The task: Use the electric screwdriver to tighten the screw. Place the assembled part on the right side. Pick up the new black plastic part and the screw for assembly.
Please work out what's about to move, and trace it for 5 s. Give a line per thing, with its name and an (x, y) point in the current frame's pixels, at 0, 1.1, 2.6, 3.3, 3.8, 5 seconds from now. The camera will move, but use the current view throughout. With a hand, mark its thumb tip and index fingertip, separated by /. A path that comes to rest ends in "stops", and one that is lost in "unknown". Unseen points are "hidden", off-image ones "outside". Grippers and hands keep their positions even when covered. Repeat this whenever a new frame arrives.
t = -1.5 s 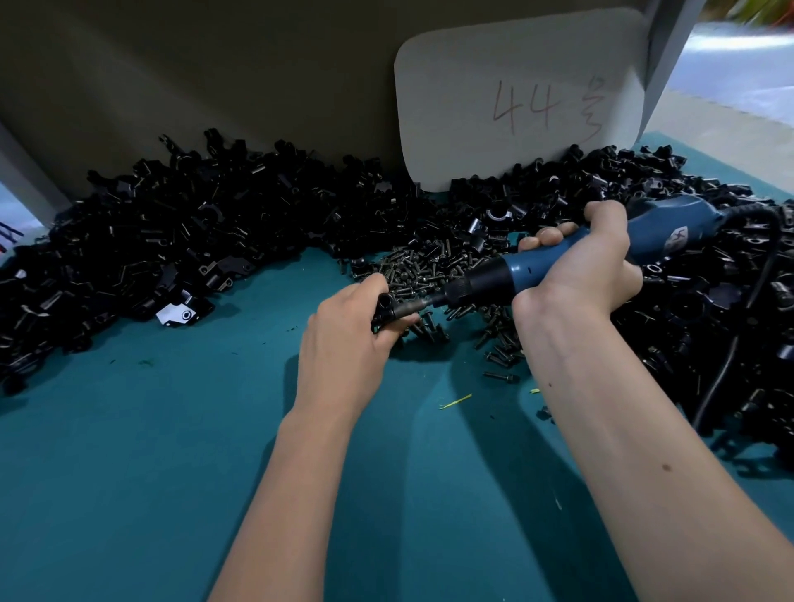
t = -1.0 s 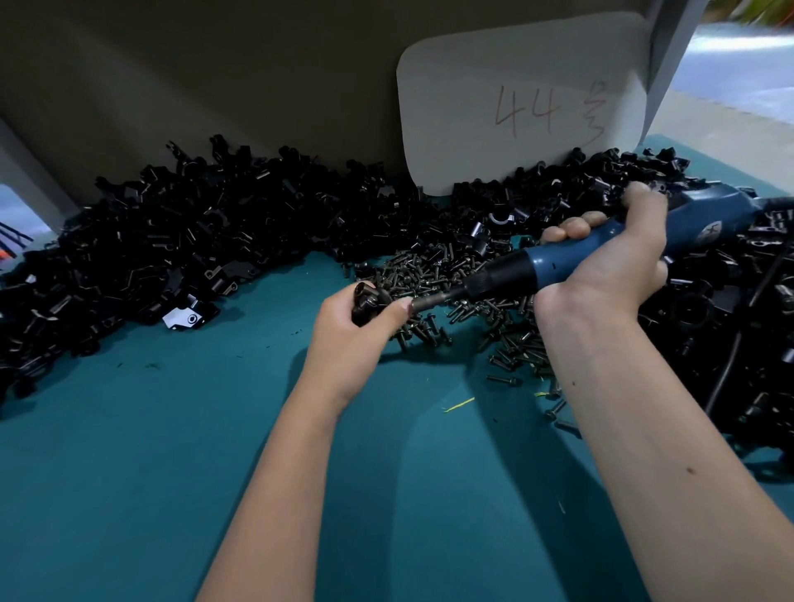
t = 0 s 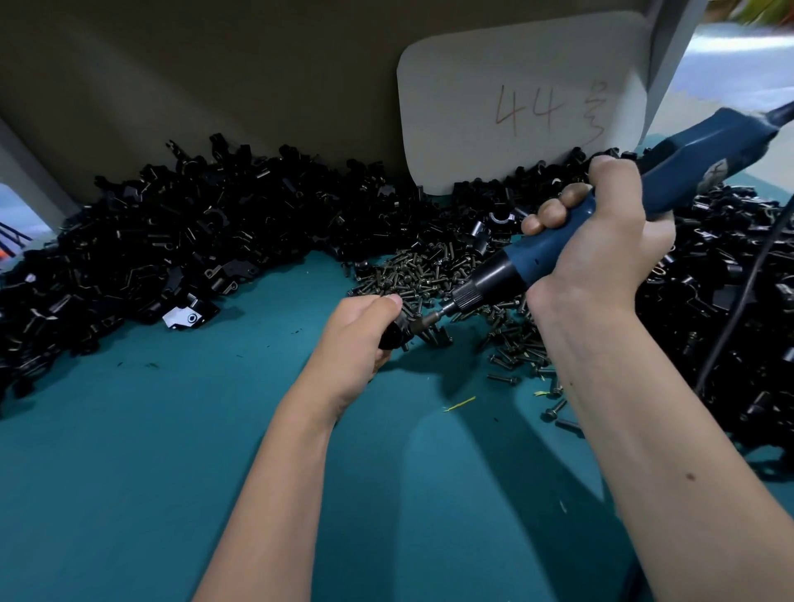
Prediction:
blue electric screwdriver: (571, 238) (444, 343) stops
black clamp with screws: (396, 333) (403, 283) hidden hidden hidden hidden
black plastic clamp part: hidden hidden hidden (402, 232) (429, 260) (407, 261)
left hand: (399, 299)/(389, 333) (423, 292)/(391, 270) (305, 278)/(317, 267) (393, 236)/(400, 231) (433, 268)/(429, 255) (382, 239)/(417, 263)
right hand: (577, 172)/(602, 186) (425, 235)/(440, 248) (347, 262)/(324, 230) (411, 196)/(407, 201) (529, 254)/(522, 238) (517, 192)/(481, 255)

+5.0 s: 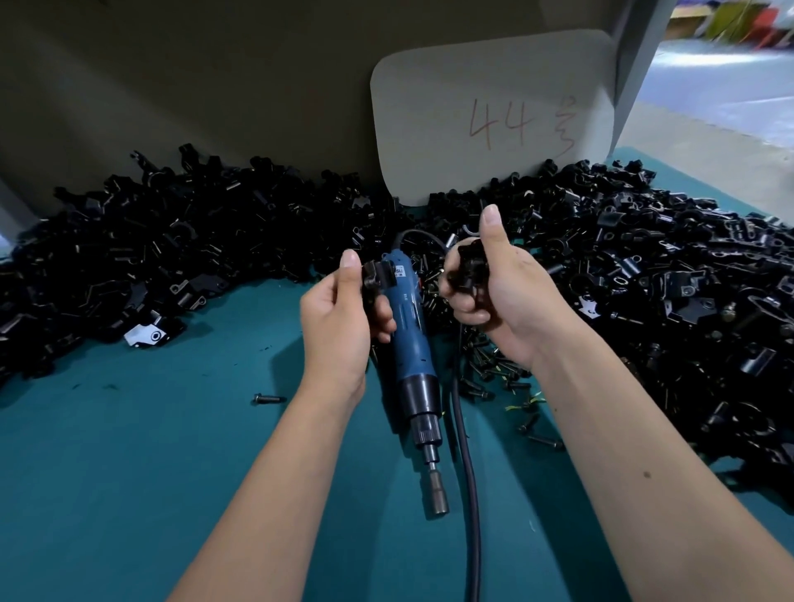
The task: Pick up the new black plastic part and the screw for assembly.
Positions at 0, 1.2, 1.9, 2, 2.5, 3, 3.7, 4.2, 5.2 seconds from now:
black plastic clamp part: (376, 277) (386, 276) (401, 278) (400, 278) (369, 272) (380, 269) (399, 275) (378, 270) (390, 269)
black plastic clamp half: (469, 268) (445, 245) (418, 280) (417, 280) (383, 270) (394, 271) (410, 274) (390, 268) (404, 269)
dark metal screw: hidden hidden hidden hidden hidden (447, 258) (417, 260) hidden hidden
left hand: (351, 254)/(386, 279) (402, 277)/(394, 256) (411, 276)/(404, 259) (409, 276)/(404, 261) (365, 263)/(366, 261) (380, 267)/(377, 258) (415, 279)/(402, 261) (374, 262)/(374, 262) (403, 277)/(398, 265)
right hand: (483, 208)/(450, 270) (449, 247)/(450, 205) (427, 287)/(420, 259) (426, 289)/(419, 260) (445, 328)/(434, 315) (461, 257)/(451, 264) (429, 264)/(418, 252) (439, 327)/(446, 322) (421, 253)/(419, 262)

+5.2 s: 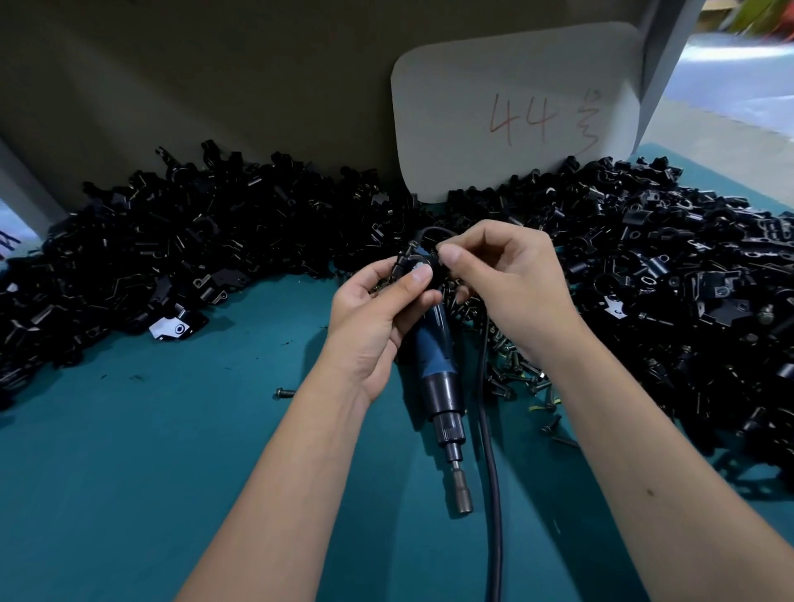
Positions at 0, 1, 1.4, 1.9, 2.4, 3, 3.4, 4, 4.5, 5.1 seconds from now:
black plastic clamp part: (413, 266) (409, 284) (409, 285) (410, 280) (420, 279) (427, 274) (419, 268) (423, 270) stops
black plastic clamp half: (427, 266) (421, 281) (421, 282) (423, 278) (431, 280) hidden hidden hidden hidden hidden
dark metal screw: (435, 248) (416, 254) (415, 256) hidden hidden hidden hidden hidden hidden hidden
left hand: (427, 273)/(420, 262) (412, 256)/(423, 255) (413, 256)/(424, 258) (410, 256)/(423, 257) (411, 262)/(428, 254) (440, 279)/(438, 252) (431, 276)/(418, 261) (432, 285)/(419, 268) (442, 286)/(426, 270) (443, 284)/(426, 266)
right hand: (444, 250)/(443, 258) (426, 255)/(419, 257) (425, 258)/(427, 265) (428, 252)/(419, 260) (427, 249)/(416, 250) (441, 240)/(444, 284) (436, 254)/(447, 286) (446, 250)/(455, 284) (443, 241)/(460, 290) (447, 233)/(462, 286)

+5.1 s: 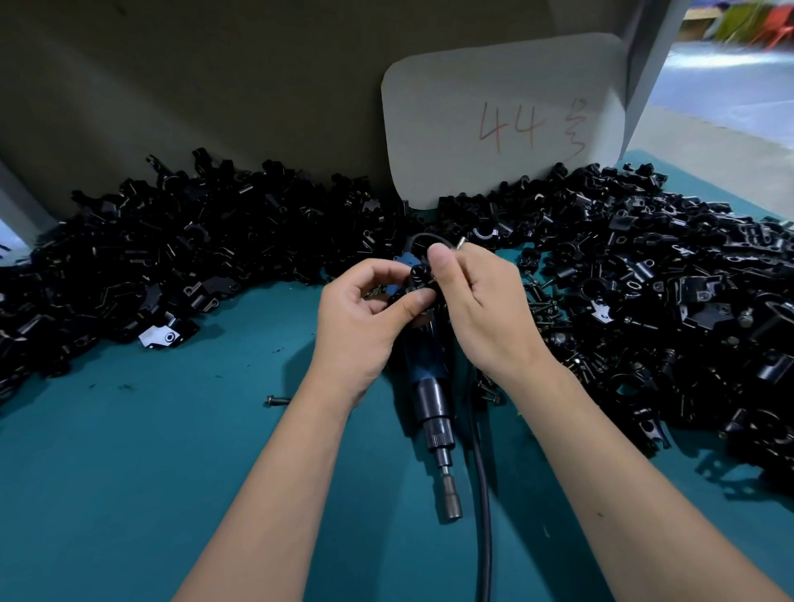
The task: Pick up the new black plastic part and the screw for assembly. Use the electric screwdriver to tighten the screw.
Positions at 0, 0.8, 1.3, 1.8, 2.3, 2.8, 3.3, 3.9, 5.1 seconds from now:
blue electric screwdriver: (424, 367) (424, 367) (424, 367) (439, 343) (469, 280) (523, 276) (544, 270) (543, 272) (541, 262)
black plastic clamp part: (417, 278) (401, 279) (365, 285) (346, 305) (348, 310) (363, 336) (373, 358) (377, 356) (380, 351)
black plastic clamp half: hidden (411, 284) (375, 281) (354, 299) (355, 301) hidden hidden hidden hidden
left hand: (432, 290)/(416, 273) (396, 276)/(398, 271) (358, 267)/(364, 278) (337, 265)/(358, 284) (346, 280)/(345, 299) (373, 315)/(368, 319) (385, 335)/(371, 343) (389, 334)/(377, 344) (388, 337)/(380, 348)
right hand: (435, 241)/(450, 293) (424, 254)/(452, 312) (393, 287)/(446, 294) (407, 302)/(432, 311) (468, 228)/(470, 239) (498, 216)/(510, 225) (547, 200)/(558, 218) (536, 217)/(551, 231) (537, 206)/(555, 219)

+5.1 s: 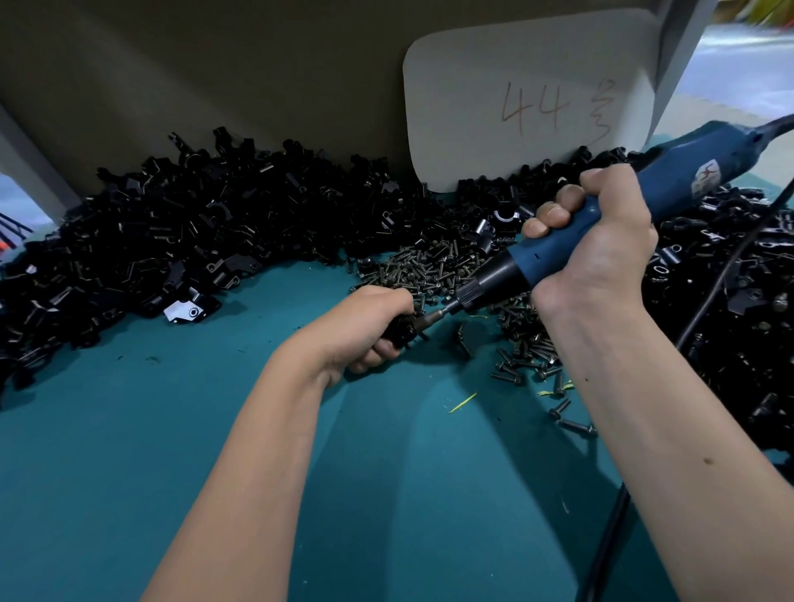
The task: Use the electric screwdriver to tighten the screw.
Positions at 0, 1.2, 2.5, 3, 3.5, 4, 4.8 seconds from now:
blue electric screwdriver: (573, 237) (595, 238) (592, 241) (601, 237) (628, 229) (590, 231) (540, 260)
black plastic clamp part: (401, 329) (410, 312) (416, 304) (413, 293) (383, 299) (405, 316) (363, 284)
black plastic clamp half: hidden hidden hidden hidden (390, 296) (383, 289) (371, 280)
left hand: (409, 315)/(401, 326) (454, 327)/(411, 330) (445, 312)/(419, 319) (441, 302)/(409, 310) (392, 265)/(378, 290) (410, 281)/(401, 309) (354, 249)/(363, 287)
right hand: (567, 184)/(585, 196) (597, 181)/(610, 198) (596, 186)/(609, 202) (605, 182)/(619, 200) (639, 153)/(650, 173) (595, 162)/(607, 182) (514, 202)/(532, 218)

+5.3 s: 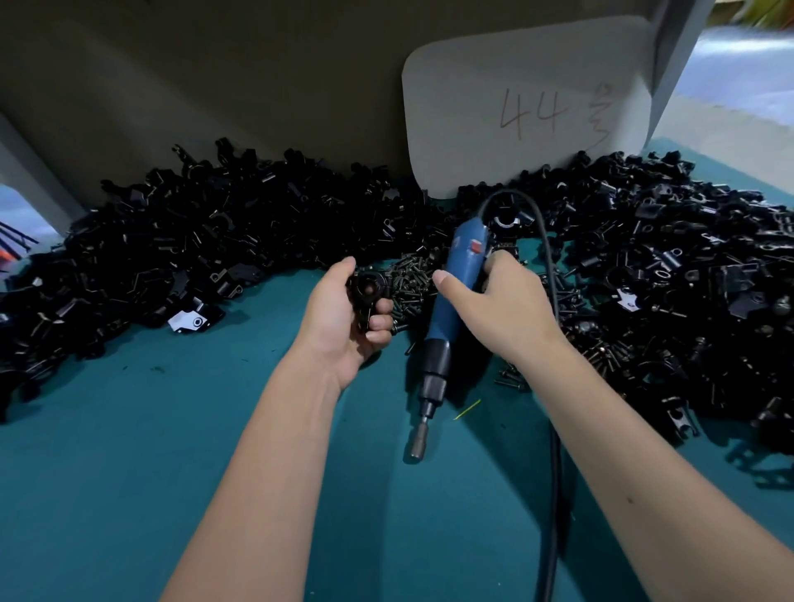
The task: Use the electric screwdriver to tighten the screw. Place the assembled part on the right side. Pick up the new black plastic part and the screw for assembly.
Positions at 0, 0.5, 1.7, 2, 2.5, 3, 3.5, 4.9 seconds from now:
blue electric screwdriver: (448, 310) (443, 338) stops
left hand: (356, 260)/(375, 290) (385, 217)/(399, 265) (570, 261)/(571, 246) (536, 258)/(526, 228) (496, 245)/(504, 219) (510, 256)/(520, 232) (508, 231)/(518, 219) (342, 267)/(356, 277)
right hand: (435, 271)/(473, 286) (479, 231)/(475, 242) (611, 228)/(584, 223) (557, 249)/(523, 237) (566, 262)/(555, 267) (602, 261)/(572, 245) (559, 196)/(577, 205) (461, 228)/(454, 201)

